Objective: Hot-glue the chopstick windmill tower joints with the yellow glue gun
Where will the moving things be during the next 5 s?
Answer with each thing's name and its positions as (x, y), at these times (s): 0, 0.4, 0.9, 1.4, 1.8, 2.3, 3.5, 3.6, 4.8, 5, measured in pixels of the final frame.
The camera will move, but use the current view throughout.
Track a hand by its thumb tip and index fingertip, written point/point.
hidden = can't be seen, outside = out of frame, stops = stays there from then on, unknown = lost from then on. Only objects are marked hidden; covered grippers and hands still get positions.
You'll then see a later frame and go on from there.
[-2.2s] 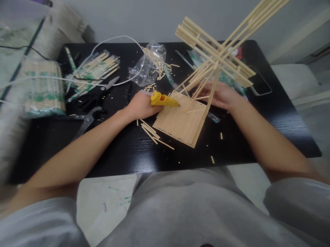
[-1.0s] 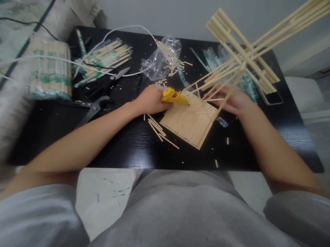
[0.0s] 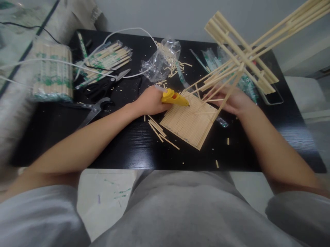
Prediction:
left hand: (168, 105)/(169, 102) (168, 105)/(169, 102) (167, 106)/(168, 103) (167, 105)/(168, 102) (167, 105)/(168, 102) (168, 105)/(168, 102) (168, 106)/(170, 101) (168, 106)/(170, 100) (165, 106)/(162, 105) (164, 105)/(161, 105)
right hand: (208, 85)/(211, 88) (208, 86)/(212, 89) (207, 85)/(211, 88) (208, 86)/(211, 88) (209, 86)/(212, 88) (208, 86)/(212, 89) (209, 86)/(210, 88) (209, 86)/(210, 88) (206, 87)/(204, 92) (206, 86)/(202, 89)

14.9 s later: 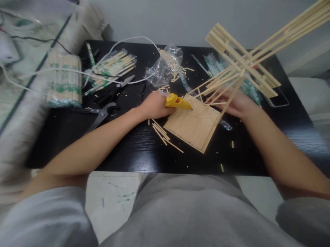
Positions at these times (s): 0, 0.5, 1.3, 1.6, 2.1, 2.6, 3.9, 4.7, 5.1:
yellow hot glue gun: (177, 102) (172, 103) stops
left hand: (171, 108)/(172, 105) (169, 109)/(165, 108) unknown
right hand: (211, 89)/(213, 92) (206, 91)/(206, 92) (207, 87)/(207, 91) (206, 88)/(205, 91) (206, 87)/(207, 92) (205, 88)/(206, 90) stops

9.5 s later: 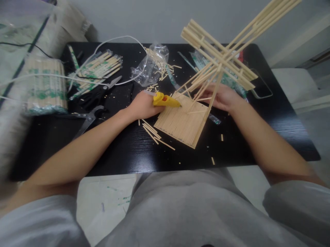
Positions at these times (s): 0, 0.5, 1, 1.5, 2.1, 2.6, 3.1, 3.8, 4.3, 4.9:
right hand: (199, 86)/(197, 87) (199, 85)/(199, 87) (199, 85)/(197, 87) (196, 84)/(197, 88) (195, 84)/(200, 89) (196, 84)/(197, 87) (196, 81)/(195, 84) (197, 80)/(196, 84) (197, 84)/(195, 86) (199, 86)/(196, 86)

